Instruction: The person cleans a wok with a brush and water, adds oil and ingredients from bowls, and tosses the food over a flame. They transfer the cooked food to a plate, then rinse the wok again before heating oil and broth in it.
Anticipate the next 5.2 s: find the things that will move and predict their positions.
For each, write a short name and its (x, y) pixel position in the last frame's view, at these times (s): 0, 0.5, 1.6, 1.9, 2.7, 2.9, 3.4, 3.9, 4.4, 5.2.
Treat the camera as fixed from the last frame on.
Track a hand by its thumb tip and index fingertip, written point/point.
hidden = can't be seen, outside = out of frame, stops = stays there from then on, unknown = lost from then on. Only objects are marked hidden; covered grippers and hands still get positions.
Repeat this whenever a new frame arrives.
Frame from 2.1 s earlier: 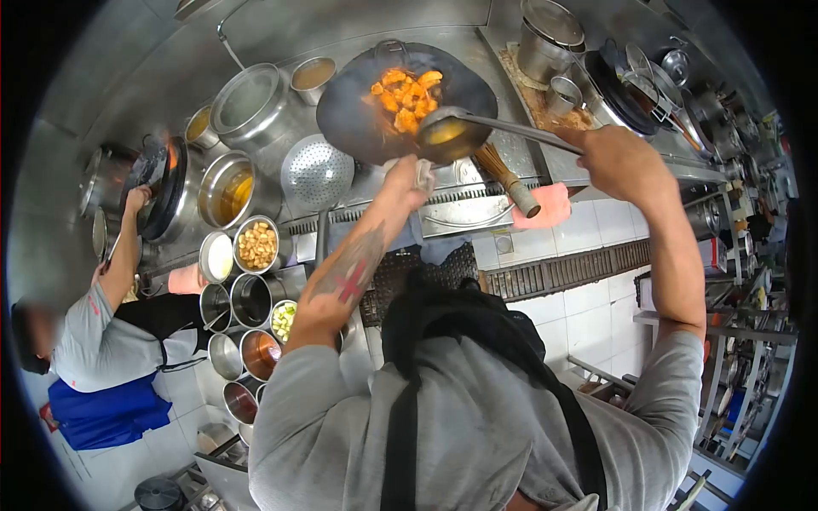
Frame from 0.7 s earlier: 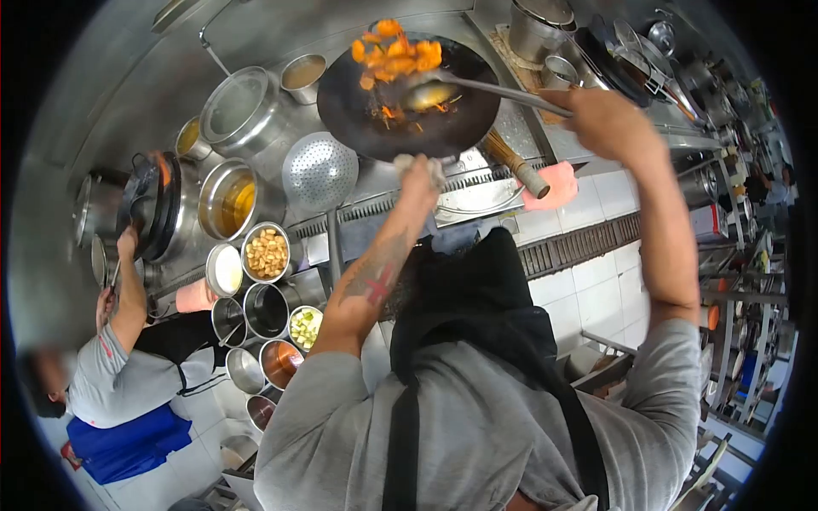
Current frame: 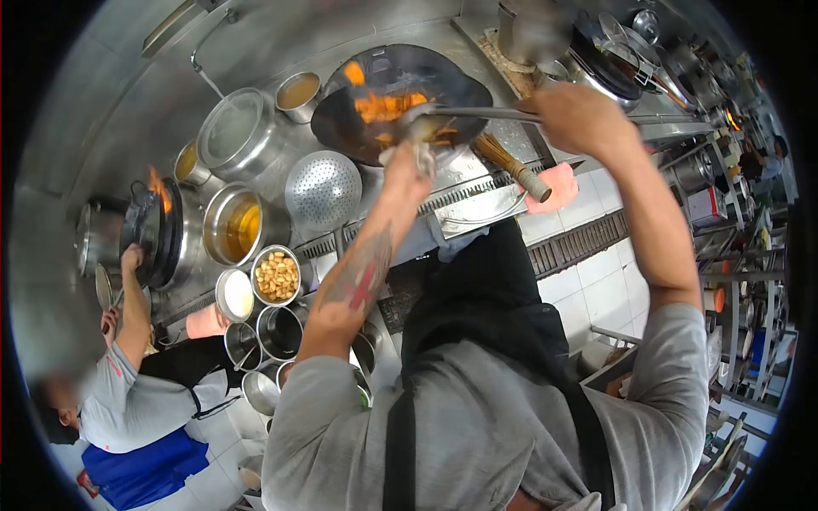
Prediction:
black wok: (401, 112) (405, 112) (602, 229) (628, 315) (661, 391) (654, 372) (638, 337) (634, 336) (612, 339) (600, 333)
long metal ladle with wooden handle: (486, 112) (500, 124) (636, 303) (640, 386) (571, 508) (575, 507) outside (603, 405) (593, 365) (592, 364)
beige cloth rag: (419, 157) (421, 155) (537, 293) (567, 337) (632, 356) (624, 333) (603, 298) (588, 315) (576, 308) (569, 305)
orange stir-fried food: (387, 106) (385, 101) (597, 191) (624, 285) (582, 497) stops
left hand: (411, 142)/(419, 144) (413, 135)/(419, 139) (549, 280)/(548, 283) (577, 328)/(574, 338) (643, 357)/(637, 366) (634, 335)/(629, 344) (614, 303)/(608, 312) (595, 322)/(595, 320) (584, 315)/(581, 315) (578, 311)/(574, 311)
right hand: (539, 117)/(521, 109) (526, 149)/(515, 135) (639, 332)/(633, 309) (636, 407)/(634, 389) (562, 508)/(560, 510) (560, 503)/(560, 510) outside (584, 414)/(590, 415) (577, 398)/(577, 385) (572, 403)/(572, 385)

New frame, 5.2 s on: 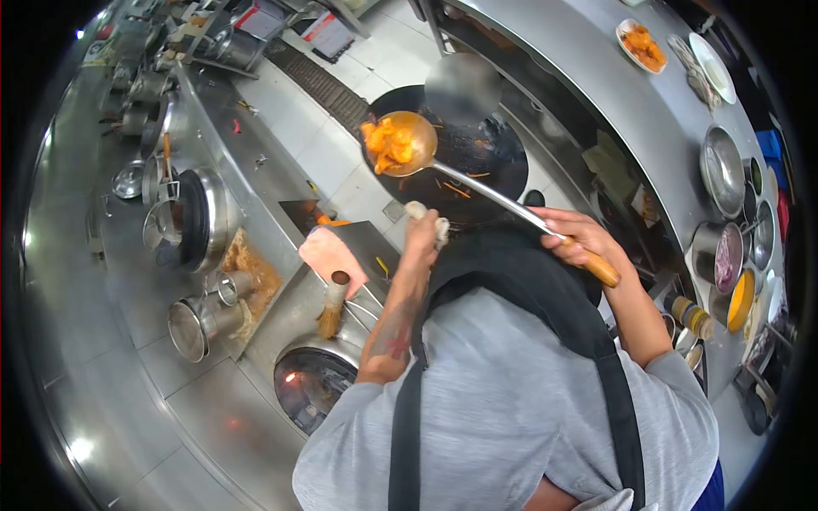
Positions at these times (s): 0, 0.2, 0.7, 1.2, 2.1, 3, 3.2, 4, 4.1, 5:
black wok: (447, 156) (437, 156) (416, 105) (431, 145) (418, 114) (514, 7) outside (418, 82) (384, 138) (328, 403)
long metal ladle with wooden handle: (489, 193) (508, 188) (493, 168) (548, 177) (512, 190) (707, 121) (711, 109) (579, 40) (497, 105) (305, 468)
beige cloth rag: (432, 222) (414, 234) (423, 193) (411, 232) (412, 202) (475, 87) (510, 55) (442, 184) (443, 247) (386, 402)
left hand: (435, 207)/(437, 210) (415, 217)/(418, 222) (427, 183)/(419, 179) (416, 217)/(418, 221) (418, 192)/(408, 190) (501, 61)/(509, 70) (541, 33)/(549, 43) (441, 150)/(473, 155) (433, 217)/(464, 216) (376, 425)/(374, 413)
right hand: (550, 216)/(527, 206) (551, 204)/(535, 196) (548, 200)/(532, 184) (573, 208)/(567, 187) (552, 222)/(541, 203) (710, 167)/(712, 150) (717, 159)/(718, 141) (661, 152)/(656, 151) (607, 173)/(619, 173) (335, 438)/(332, 432)

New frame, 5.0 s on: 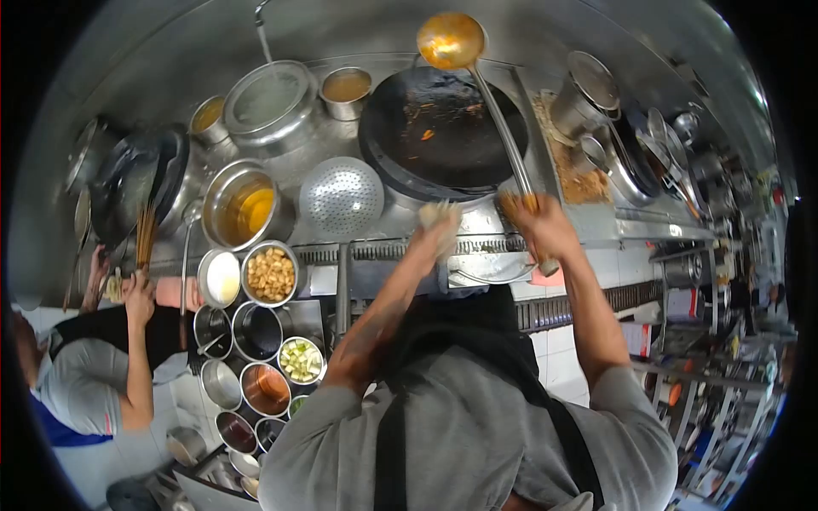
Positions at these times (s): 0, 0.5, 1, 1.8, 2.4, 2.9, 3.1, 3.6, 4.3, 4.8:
long metal ladle with wooden handle: (496, 118) (367, 91) (290, 88) (540, 115) (406, 85) (301, 101) (412, 83) (587, 174) (464, 155) (490, 180)
beige cloth rag: (438, 224) (394, 267) (392, 276) stops
bamboo wok brush: (534, 243) (534, 243) (534, 243) (534, 243) (534, 243) (534, 243) (534, 243) (534, 243) (558, 162) (479, 135)
left hand: (446, 213)/(452, 217) (400, 263)/(376, 262) (380, 340)/(357, 334) (504, 197)/(498, 188) (463, 303)/(458, 281) (379, 317)/(371, 297) (436, 313)/(429, 302) (497, 308)/(478, 317) (401, 197)/(391, 174) (422, 195)/(419, 208)
right hand: (515, 207)/(518, 207) (383, 87)/(390, 88) (328, 91)/(332, 90) (550, 112)/(553, 119) (432, 124)/(432, 118) (319, 95)/(311, 104) (419, 85)/(405, 96) (563, 182)/(567, 188) (562, 180)/(561, 169) (504, 138)/(502, 135)

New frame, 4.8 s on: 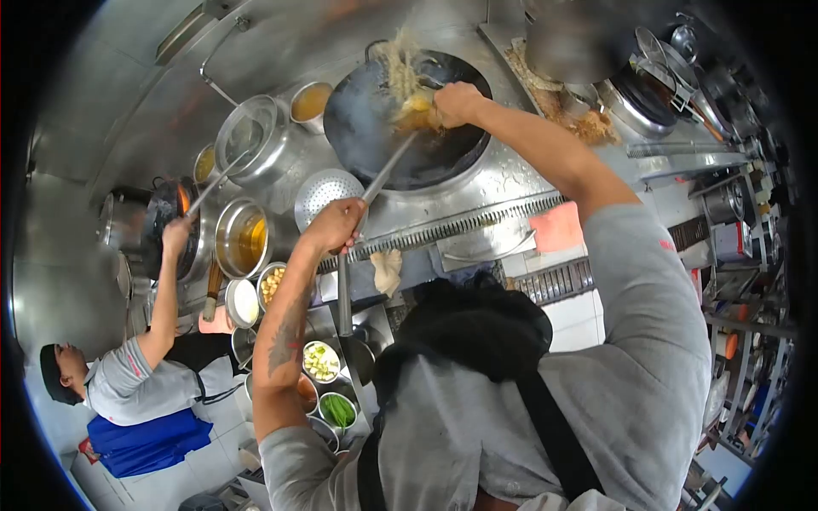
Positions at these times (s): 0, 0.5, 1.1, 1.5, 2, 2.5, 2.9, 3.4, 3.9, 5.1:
long metal ladle with wooden handle: (386, 171) (383, 168) (389, 167) (358, 151) (361, 130) (345, 127) (381, 122) (546, 213) (557, 222) (557, 222)
beige cloth rag: (386, 271) (386, 271) (386, 271) (386, 271) (386, 271) (386, 271) (386, 271) (386, 271) (385, 267) (418, 177)
bamboo wok brush: (426, 112) (425, 115) (436, 113) (455, 115) (525, 57) (532, 121) (600, 113) (610, 207) (505, 115) (363, 112)
left hand: (361, 197)/(367, 208) (361, 200)/(363, 202) (362, 199)/(357, 193) (327, 170)/(321, 160) (319, 147)/(308, 137) (352, 213)/(345, 228) (370, 204)/(357, 217) (585, 268)/(580, 264) (393, 257)/(365, 258) (420, 164)/(423, 166)
right hand: (449, 108)/(448, 104) (444, 116)/(445, 109) (463, 121)/(461, 113) (480, 117)/(483, 112) (558, 86)/(567, 58) (549, 118)/(535, 116) (629, 132)/(618, 119) (622, 247)/(629, 224) (523, 171)/(539, 134) (379, 119)/(372, 103)

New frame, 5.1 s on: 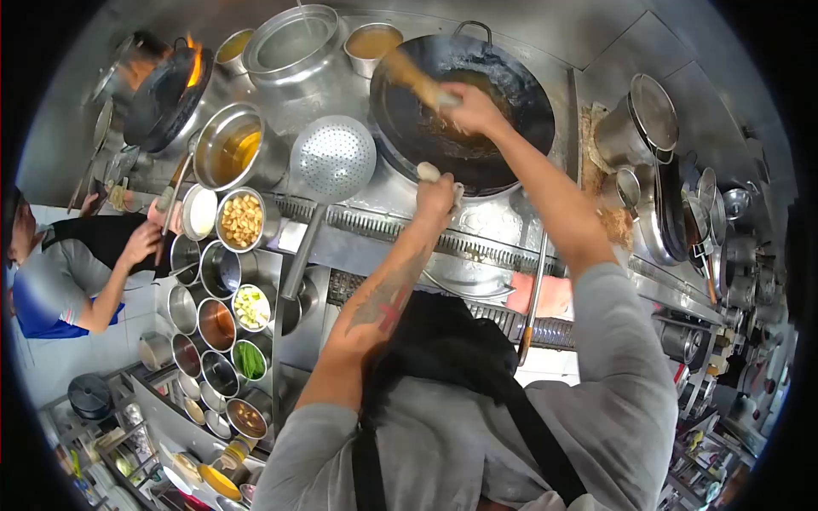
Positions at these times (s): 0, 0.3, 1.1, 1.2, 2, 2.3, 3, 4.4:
long metal ladle with wooden handle: (537, 281) (537, 281) (537, 281) (537, 281) (537, 281) (537, 281) hidden (558, 269)
beige cloth rag: (438, 181) (440, 180) (441, 182) (440, 182) (431, 176) (436, 181) (376, 140) (426, 207)
bamboo wok brush: (424, 86) (433, 136) (456, 62) (427, 100) (454, 141) (453, 82) (517, 172) (523, 236)
left hand: (450, 174)/(452, 177) (449, 168)/(450, 174) (446, 171)/(448, 177) (446, 170)/(447, 176) (439, 169)/(437, 173) (439, 173)/(434, 172) (404, 130)/(399, 140) (433, 196)/(438, 197)
right hand: (440, 106)/(441, 85) (453, 132)/(450, 115) (436, 82)/(446, 83) (431, 113)/(442, 107) (464, 163)/(460, 143) (446, 98)/(461, 95) (560, 235)/(563, 217) (534, 325)/(533, 333)

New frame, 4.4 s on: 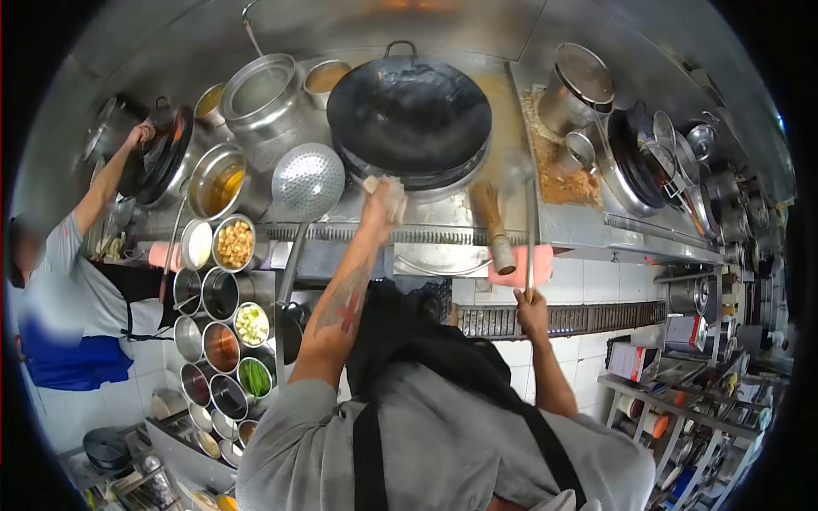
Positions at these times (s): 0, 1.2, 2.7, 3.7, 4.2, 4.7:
black wok: (409, 116) (384, 107) (384, 107) (408, 122) stops
long metal ladle with wooden handle: (530, 236) (266, 41) (249, 90) (438, 59) (293, 53) (247, 97)
beige cloth rag: (389, 197) (250, 272) (251, 288) (411, 185) (286, 265) (273, 271)
left hand: (390, 183)/(395, 185) (253, 275)/(256, 255) (255, 290)/(257, 269) (405, 165)/(414, 167) (279, 257)/(298, 249) (266, 268)/(286, 254)
right hand: (517, 288)/(519, 297) (269, 51)/(261, 56) (258, 92)/(256, 98) (474, 110)/(476, 114) (321, 78)/(323, 86) (256, 92)/(255, 93)

